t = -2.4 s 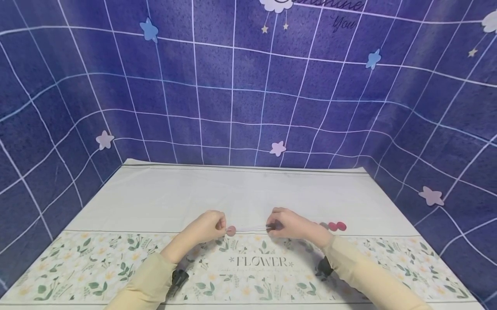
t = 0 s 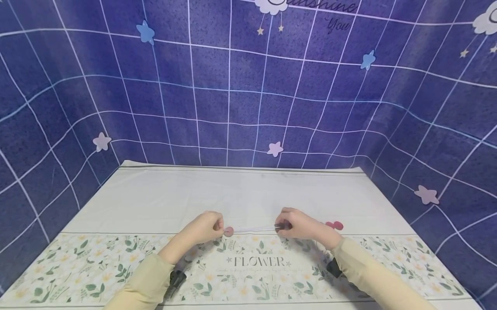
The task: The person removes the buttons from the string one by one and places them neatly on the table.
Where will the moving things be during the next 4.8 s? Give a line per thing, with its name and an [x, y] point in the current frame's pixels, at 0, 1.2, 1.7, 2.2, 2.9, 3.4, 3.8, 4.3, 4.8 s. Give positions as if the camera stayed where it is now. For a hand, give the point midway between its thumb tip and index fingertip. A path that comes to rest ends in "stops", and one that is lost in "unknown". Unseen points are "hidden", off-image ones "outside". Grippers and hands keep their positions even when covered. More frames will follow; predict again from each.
thin white string: [252, 230] [251, 229] [251, 229] [251, 228] [245, 229] [243, 229] [242, 230] [238, 229] [233, 228]
left hand: [216, 231] [215, 231] [216, 231] [215, 230] [209, 229] stops
right hand: [272, 230] [274, 229] [275, 229] [275, 229] [267, 224] [256, 223] [249, 224] [239, 225] [232, 225]

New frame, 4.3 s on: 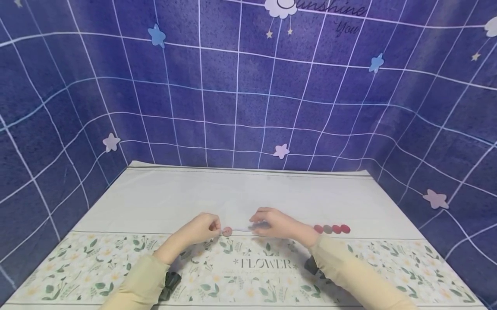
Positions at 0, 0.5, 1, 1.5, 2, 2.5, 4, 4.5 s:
thin white string: [245, 231] [240, 230] [235, 230] hidden hidden hidden [225, 231] [226, 231]
dusty pink button: [227, 232] [227, 231] [227, 231] [227, 231] [228, 231] [229, 231] [237, 229] [240, 230]
right hand: [247, 227] [239, 227] [232, 228] [227, 230] [222, 232] [220, 237] [228, 234] [230, 234]

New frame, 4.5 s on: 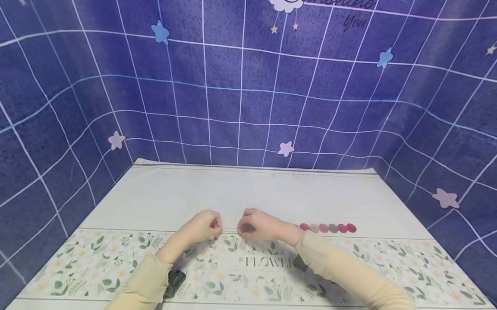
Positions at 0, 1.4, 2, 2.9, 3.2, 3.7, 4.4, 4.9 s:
thin white string: [231, 229] [238, 228] [240, 227] [242, 228] stops
dusty pink button: [244, 228] [259, 227] [262, 227] [268, 226] [269, 226] [271, 226] [273, 226] [275, 226]
right hand: [235, 232] [249, 230] [252, 232] [258, 232] [259, 232] [261, 232] [264, 231] [265, 231]

